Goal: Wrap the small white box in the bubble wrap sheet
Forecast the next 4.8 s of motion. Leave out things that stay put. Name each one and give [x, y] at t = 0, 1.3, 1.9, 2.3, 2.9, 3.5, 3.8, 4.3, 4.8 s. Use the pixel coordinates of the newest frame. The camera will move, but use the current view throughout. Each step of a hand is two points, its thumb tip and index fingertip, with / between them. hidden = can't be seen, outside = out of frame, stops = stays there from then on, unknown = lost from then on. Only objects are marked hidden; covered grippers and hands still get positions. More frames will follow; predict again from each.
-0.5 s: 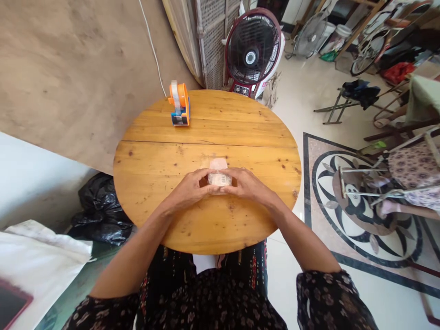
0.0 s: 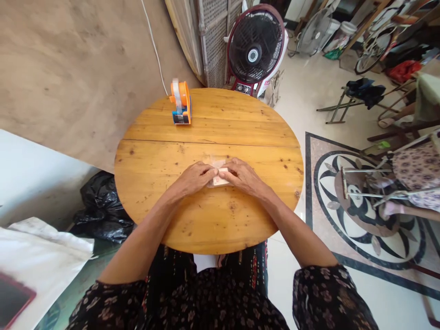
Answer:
small white box: [220, 178] [211, 195] stops
bubble wrap sheet: [219, 173] [213, 190] stops
left hand: [215, 170]/[214, 180] [212, 197]/[210, 187] [211, 198]/[211, 187] [212, 198]/[211, 186] stops
right hand: [219, 172]/[220, 171] [222, 177]/[217, 175] [217, 180]/[215, 181] [216, 180]/[213, 183] [213, 178]/[212, 179] [212, 179]/[206, 169] [209, 169]/[207, 173] [211, 169]/[211, 174] [212, 172]/[213, 177]

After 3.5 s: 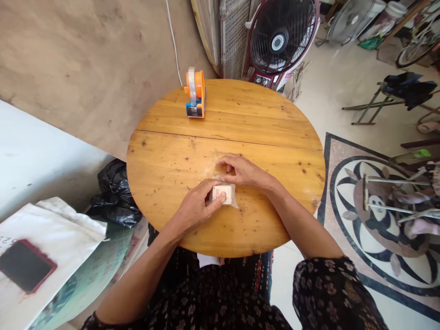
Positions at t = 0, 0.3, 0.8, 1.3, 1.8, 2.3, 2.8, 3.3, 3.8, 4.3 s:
left hand: [223, 196]/[224, 184] [224, 197]/[224, 185] [223, 197]/[222, 185] [223, 196]/[221, 184] [223, 193]/[216, 174] [219, 192]/[218, 176] [218, 200]/[221, 179] [216, 200]/[221, 180] [213, 202]/[211, 170] [216, 199]/[217, 170]
right hand: [224, 179]/[218, 168] [221, 168]/[219, 171] [223, 168]/[223, 174] [224, 172]/[226, 177] [225, 176]/[224, 182] [228, 190]/[221, 191] [232, 203]/[225, 186] [225, 205]/[226, 169] [234, 205]/[242, 169] [231, 203]/[235, 169]

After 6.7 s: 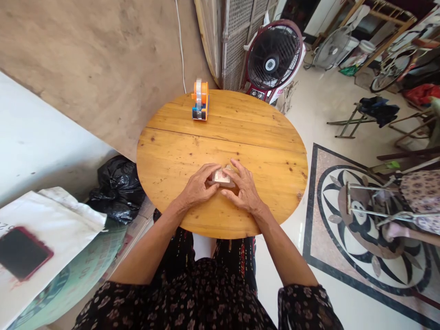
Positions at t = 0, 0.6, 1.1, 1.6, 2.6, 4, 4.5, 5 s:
right hand: [222, 191]/[222, 170] [227, 187]/[234, 161] [223, 187]/[230, 161] [229, 191]/[235, 163] [233, 188]/[232, 168] [226, 188]/[227, 169] stops

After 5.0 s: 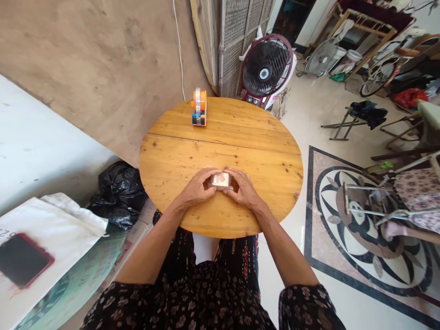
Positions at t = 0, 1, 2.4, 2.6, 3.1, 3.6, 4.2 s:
left hand: [212, 188]/[223, 172] [213, 188]/[219, 165] [211, 189]/[217, 164] [211, 187]/[215, 164] [212, 188]/[216, 165] [213, 187]/[218, 167] [208, 184]/[216, 174]
right hand: [224, 191]/[224, 171] [224, 191]/[226, 167] [237, 190]/[236, 189] [231, 188]/[231, 190] [236, 190]/[235, 178] [230, 187]/[227, 174] [231, 187]/[229, 176]

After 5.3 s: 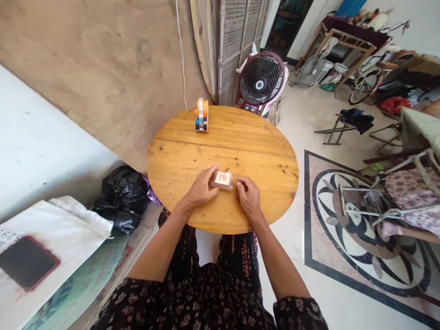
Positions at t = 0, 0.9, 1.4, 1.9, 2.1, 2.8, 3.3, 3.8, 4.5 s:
bubble wrap sheet: [223, 182] [222, 180] [222, 180] [219, 180] [219, 177] [223, 180] [223, 177] [225, 173] [225, 172]
left hand: [215, 188]/[219, 165] [212, 187]/[217, 166] [214, 186]/[217, 167] [219, 185]/[218, 167] [221, 182]/[219, 168] [220, 181]/[221, 170] [221, 183]/[221, 168] [218, 186]/[220, 167] [221, 186]/[220, 175]
right hand: [239, 183]/[236, 180] [239, 184]/[237, 182] [231, 181]/[229, 176] [224, 176]/[223, 172] [225, 174]/[223, 174] [228, 169]/[225, 170] [229, 162]/[228, 165] [233, 154]/[232, 159] [234, 151]/[232, 153]

